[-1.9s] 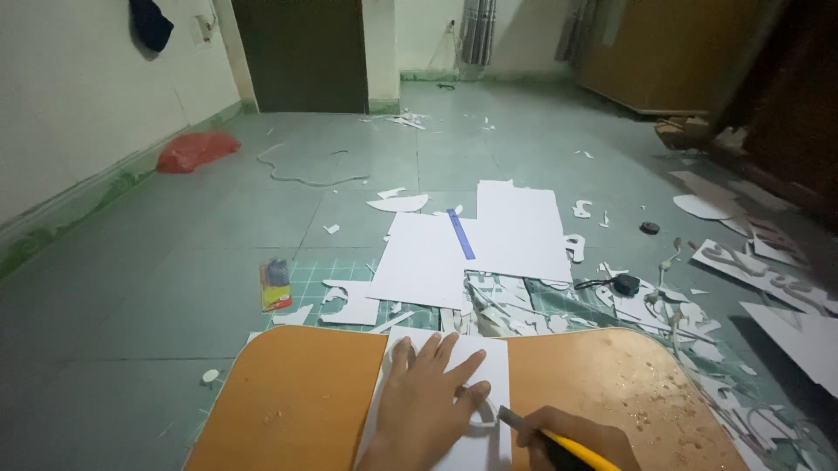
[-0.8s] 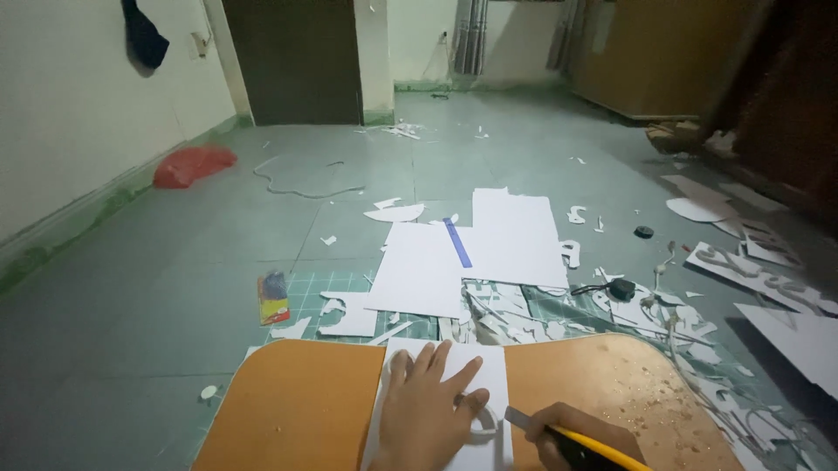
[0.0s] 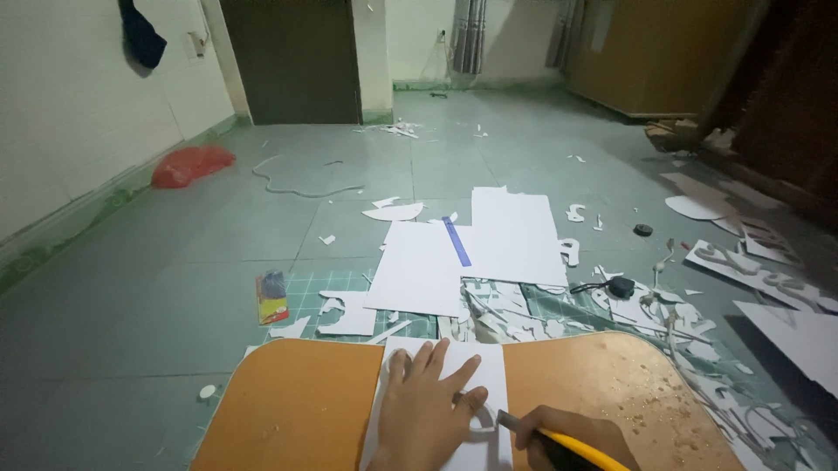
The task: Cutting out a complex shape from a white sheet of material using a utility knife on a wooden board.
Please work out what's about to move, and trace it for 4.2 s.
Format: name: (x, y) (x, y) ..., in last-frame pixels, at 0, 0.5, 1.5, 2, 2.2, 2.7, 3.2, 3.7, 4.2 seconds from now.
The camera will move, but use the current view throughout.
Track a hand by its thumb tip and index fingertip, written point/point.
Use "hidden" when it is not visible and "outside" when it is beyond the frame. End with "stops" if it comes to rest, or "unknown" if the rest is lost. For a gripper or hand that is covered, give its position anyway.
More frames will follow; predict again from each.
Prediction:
yellow and black utility knife: (571, 446) (585, 436) (572, 437) (571, 439) (578, 435) (573, 436) (562, 437) (575, 438) (581, 431)
right hand: (532, 446)/(519, 444) (530, 431)/(526, 435) (529, 430)/(513, 430) (528, 439)/(515, 438) (524, 432)/(520, 430) (529, 434)/(518, 433) (527, 438)/(512, 436) (524, 435)/(520, 438) (531, 432)/(521, 424)

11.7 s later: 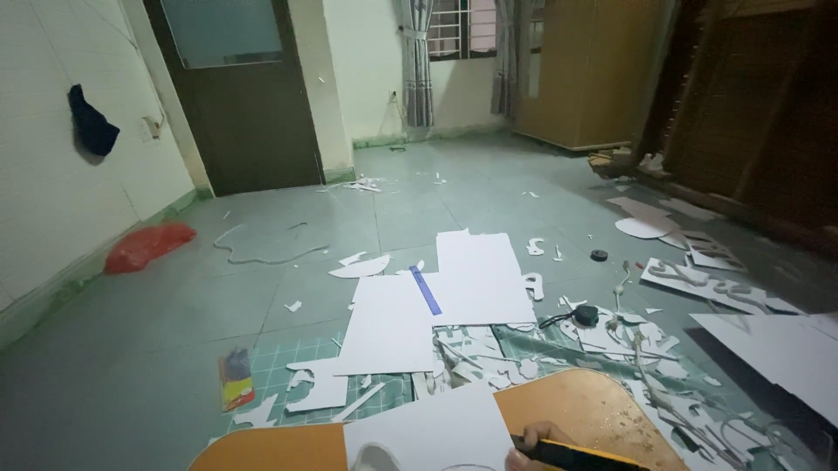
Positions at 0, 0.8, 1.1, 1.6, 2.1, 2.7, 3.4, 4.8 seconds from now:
yellow and black utility knife: (574, 455) (565, 438) (549, 448) (570, 470) outside outside outside outside
white foam sheet with curved shape: (429, 438) hidden hidden outside outside outside stops
right hand: (514, 459)/(525, 439) (541, 423)/(532, 411) (514, 444)/(510, 423) (509, 460)/(510, 456) outside/(483, 464) outside outside outside

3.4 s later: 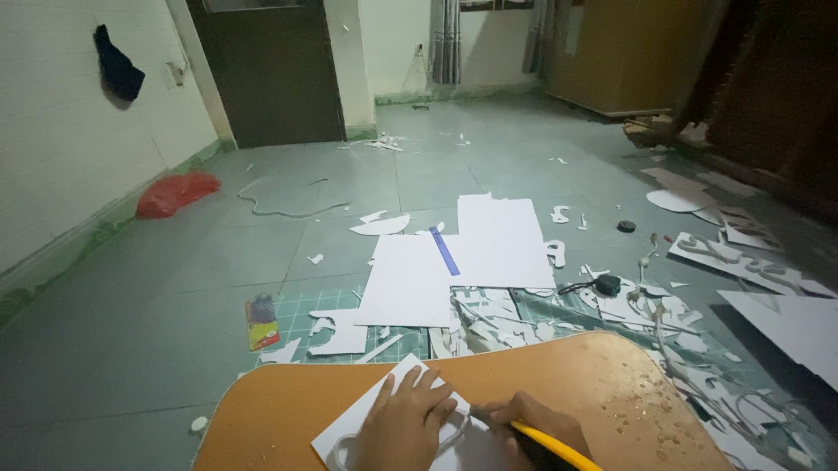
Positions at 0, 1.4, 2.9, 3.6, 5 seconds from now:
yellow and black utility knife: (541, 440) (547, 440) (549, 438) (540, 446) (557, 447)

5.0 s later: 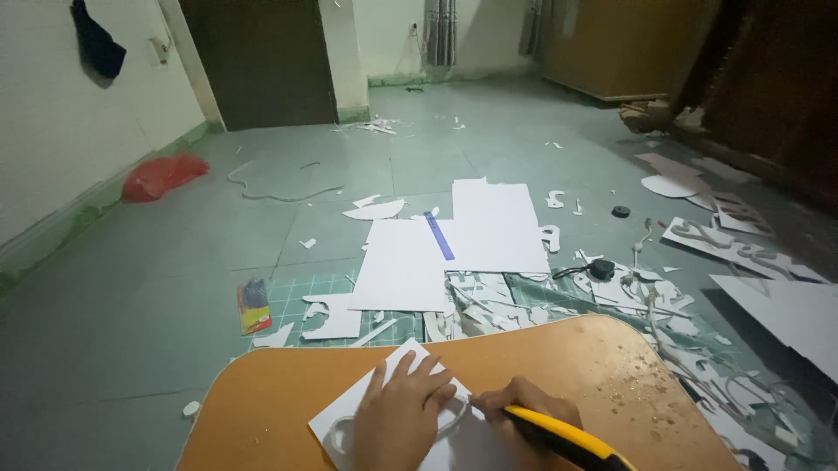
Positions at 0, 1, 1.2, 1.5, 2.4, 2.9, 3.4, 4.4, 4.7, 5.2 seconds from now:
right hand: (492, 397)/(491, 412) (489, 397)/(502, 405) (482, 394)/(496, 405) (493, 400)/(497, 408) (490, 400)/(508, 400) (482, 398)/(500, 404) (488, 399)/(498, 410) (492, 402)/(497, 412) (483, 406)/(506, 406) (478, 398)/(506, 408)

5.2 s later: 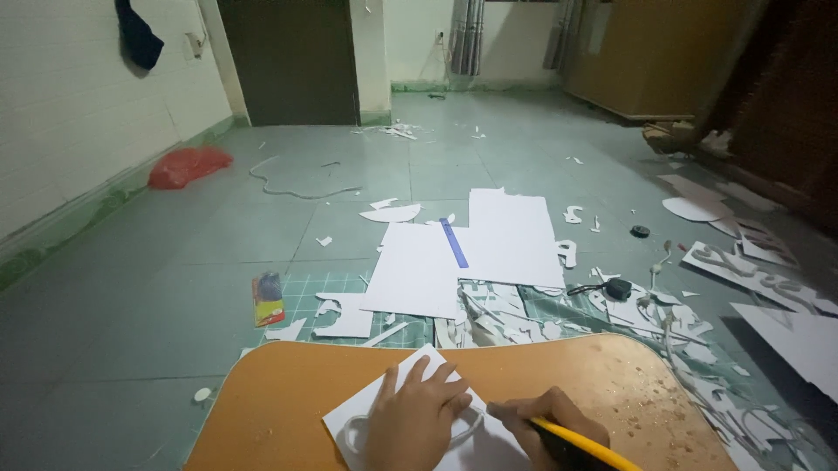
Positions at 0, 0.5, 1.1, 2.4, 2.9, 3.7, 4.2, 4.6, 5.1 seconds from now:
yellow and black utility knife: (568, 436) (565, 446) (554, 440) (553, 418) (543, 421) (554, 398) (526, 413) (521, 418) (518, 420)
white foam sheet with curved shape: (428, 421) (429, 424) (426, 419) (474, 427) (476, 430) (471, 430) stops
left hand: (461, 392)/(463, 402) (461, 394)/(465, 401) (463, 395)/(467, 393) (432, 398)/(415, 386) (439, 392)/(426, 374) (432, 395)/(422, 383) (427, 383)/(423, 363) stops
right hand: (493, 408)/(521, 420) (510, 420)/(515, 431) (497, 414)/(515, 425) (493, 395)/(484, 392) (486, 399)/(481, 400) (482, 377)/(473, 381) (463, 393)/(465, 393) (459, 398)/(462, 394) (461, 404)/(463, 398)

